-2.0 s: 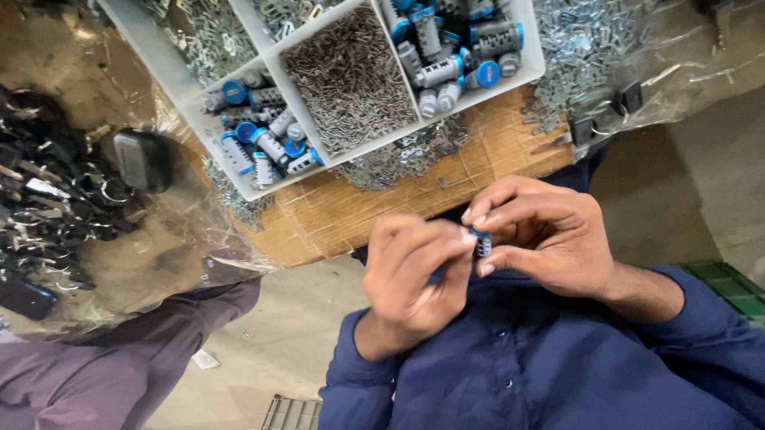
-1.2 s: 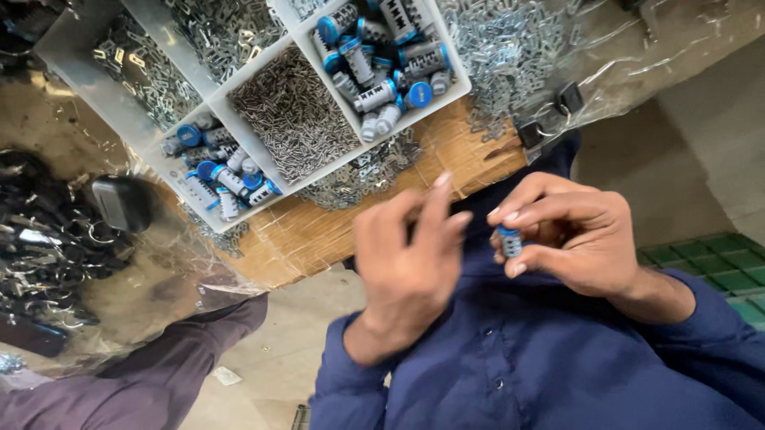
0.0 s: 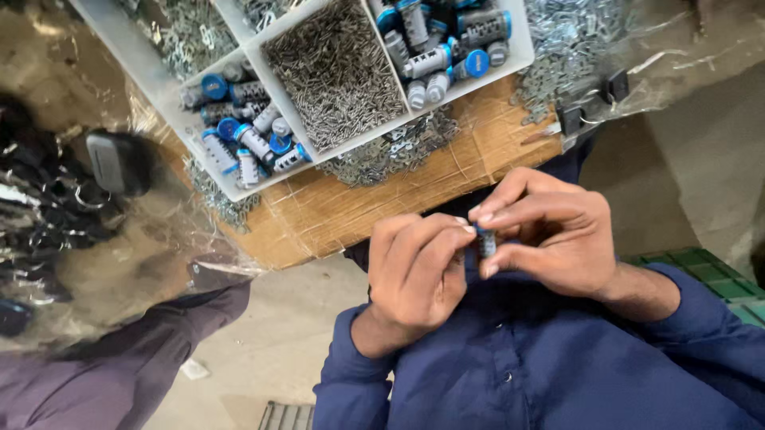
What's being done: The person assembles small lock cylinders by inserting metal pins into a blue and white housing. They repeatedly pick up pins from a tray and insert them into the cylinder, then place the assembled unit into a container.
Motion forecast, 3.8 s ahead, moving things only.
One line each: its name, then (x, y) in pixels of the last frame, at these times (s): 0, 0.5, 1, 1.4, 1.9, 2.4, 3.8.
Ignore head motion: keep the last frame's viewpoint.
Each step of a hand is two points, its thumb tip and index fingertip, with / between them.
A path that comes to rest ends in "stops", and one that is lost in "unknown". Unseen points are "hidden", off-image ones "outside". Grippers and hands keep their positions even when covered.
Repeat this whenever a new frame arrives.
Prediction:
grey lock cylinder with blue cap: (486, 241) (423, 247) (420, 268) (434, 256) (433, 268) (422, 245) (446, 236)
left hand: (452, 241)/(463, 229) (399, 274)/(407, 259) (298, 242)/(272, 232) (305, 239)/(252, 221) (329, 238)/(280, 218) (319, 243)/(311, 248) (387, 287)/(370, 287)
right hand: (487, 258)/(483, 222) (435, 266)/(424, 238) (431, 283)/(408, 255) (444, 272)/(426, 245) (444, 281)/(428, 256) (427, 263)/(411, 230) (453, 256)/(439, 219)

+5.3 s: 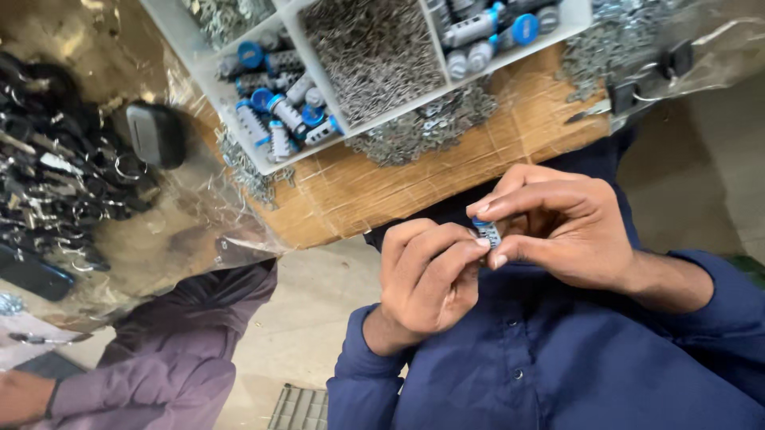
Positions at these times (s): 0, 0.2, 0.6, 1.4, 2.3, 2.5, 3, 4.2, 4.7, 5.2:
grey lock cylinder with blue cap: (488, 233) (489, 232) (530, 224) (516, 217) (520, 209) (559, 245) (677, 127) hidden hidden hidden
black-headed keys on a ring: (648, 82) (648, 82) (648, 82) (648, 82) (648, 82) (648, 82) (502, 193) hidden hidden hidden
left hand: (472, 241)/(478, 240) (466, 256)/(478, 247) (482, 197)/(472, 172) (420, 212)/(424, 202) (495, 239)/(520, 226) (557, 251)/(543, 213) (573, 163)/(528, 122) unknown
right hand: (495, 248)/(483, 214) (497, 252)/(487, 217) (532, 241)/(530, 204) (521, 234)/(518, 199) (529, 224)/(523, 190) (570, 268)/(560, 231) (686, 138)/(675, 119) (449, 7)/outside outside outside

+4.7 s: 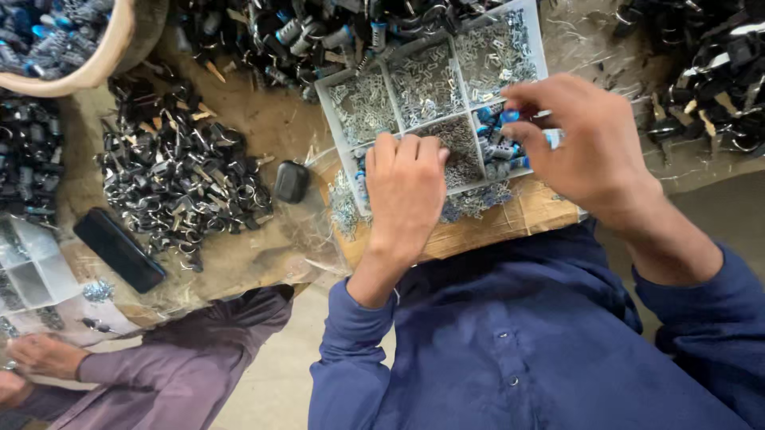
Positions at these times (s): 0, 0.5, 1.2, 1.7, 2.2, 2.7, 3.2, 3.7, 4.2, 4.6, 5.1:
grey lock cylinder with blue cap: (510, 121) (476, 136) (468, 149) (467, 154) (473, 140) (468, 149) (479, 129) (473, 146) (473, 138) stops
left hand: (446, 151)/(435, 149) (446, 150)/(441, 142) (453, 155)/(444, 148) (460, 157)/(450, 149) (452, 150)/(447, 145) (458, 158)/(449, 153) (451, 150)/(446, 137) (456, 155)/(443, 152) (454, 153)/(451, 139) (455, 150)/(453, 136) (462, 147)/(454, 144)
right hand: (509, 129)/(505, 98) (478, 154)/(478, 118) (475, 155)/(477, 132) (470, 166)/(472, 141) (480, 152)/(479, 123) (476, 157)/(477, 134) (480, 146)/(482, 112) (471, 159)/(483, 136) (479, 150)/(481, 123) stops

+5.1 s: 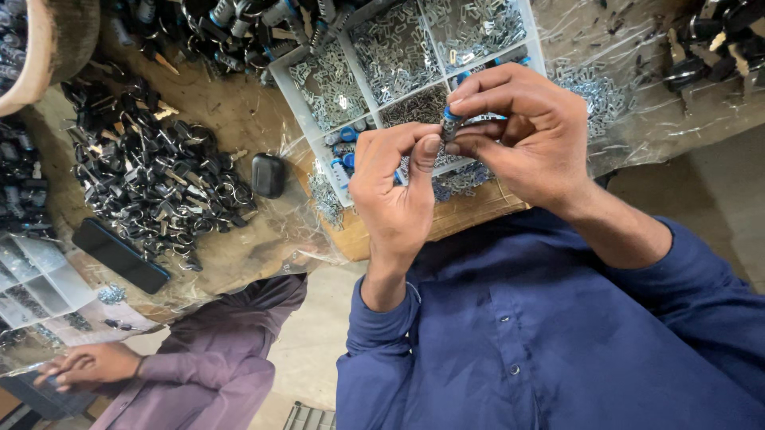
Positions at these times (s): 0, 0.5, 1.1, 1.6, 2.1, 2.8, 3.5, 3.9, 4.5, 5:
grey lock cylinder with blue cap: (449, 124) (448, 134) (450, 140) (620, 203) (642, 271) (713, 198) (619, 284) (596, 279) (590, 280) (514, 283)
black-headed keys on a ring: hidden hidden hidden hidden hidden (672, 213) (640, 208) stops
left hand: (437, 137)/(429, 132) (437, 141)/(425, 136) (438, 145)/(423, 150) (577, 136)/(588, 122) (627, 97)/(647, 95) (613, 233)/(632, 218) (569, 241)/(579, 218) (564, 246)/(573, 222) (548, 252)/(560, 230) (497, 287)/(503, 281)
right hand: (458, 135)/(458, 109) (454, 144)/(458, 122) (452, 150)/(460, 131) (620, 220)/(643, 186) (639, 286)/(659, 263) (694, 218)/(747, 194) (610, 297)/(630, 274) (589, 297)/(605, 269) (579, 291)/(595, 265) (515, 299)/(513, 268)

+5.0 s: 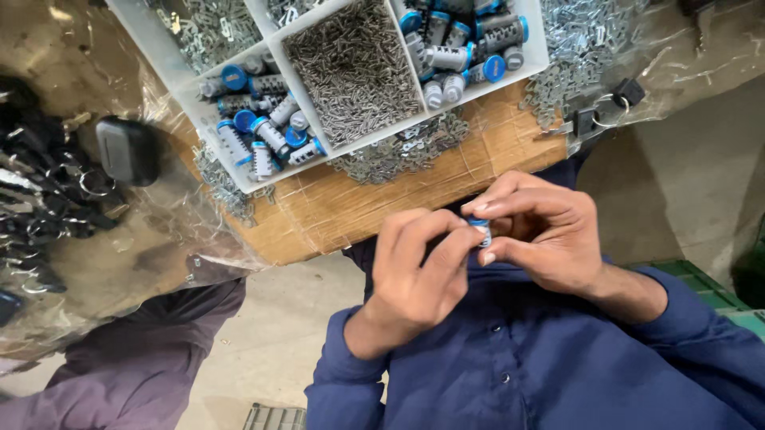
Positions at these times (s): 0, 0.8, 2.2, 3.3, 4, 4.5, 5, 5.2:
grey lock cylinder with blue cap: (480, 232) (468, 286) (521, 232) (460, 242) (468, 262) (492, 242) (480, 246) (483, 290)
left hand: (461, 238)/(469, 228) (467, 291)/(462, 275) (457, 218)/(452, 192) (436, 270)/(442, 260) (368, 236)/(353, 223) (436, 250)/(429, 249) (457, 269)/(481, 257) (480, 285)/(471, 262)
right hand: (484, 250)/(479, 213) (482, 296)/(463, 270) (520, 255)/(520, 210) (470, 265)/(458, 233) (477, 277)/(461, 250) (498, 260)/(489, 223) (486, 271)/(475, 233) (492, 297)/(478, 268)

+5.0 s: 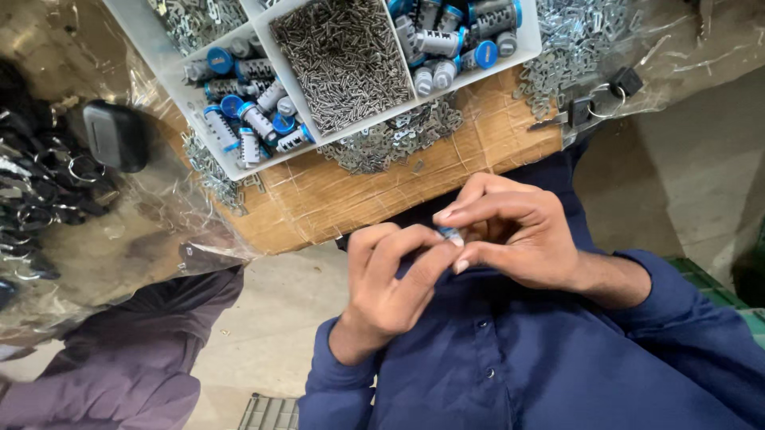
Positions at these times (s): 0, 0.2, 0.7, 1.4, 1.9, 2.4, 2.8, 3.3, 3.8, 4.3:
grey lock cylinder with blue cap: (451, 235) (453, 279) (555, 213) (474, 216) (432, 244) (437, 232) (457, 237) (455, 234) (469, 226) (450, 226)
left hand: (428, 259)/(448, 246) (449, 274)/(438, 252) (519, 170)/(516, 127) (455, 234)/(466, 222) (325, 224)/(265, 203) (421, 244)/(412, 242) (441, 253)/(450, 246) (437, 256)/(445, 242) (416, 198)/(405, 178) (434, 246)/(432, 246)
right hand: (457, 260)/(446, 222) (464, 286)/(449, 257) (548, 232)/(559, 197) (476, 234)/(473, 199) (442, 258)/(423, 231) (445, 245)/(432, 209) (463, 258)/(449, 220) (463, 251)/(449, 217) (474, 242)/(464, 206) (459, 240)/(447, 209)

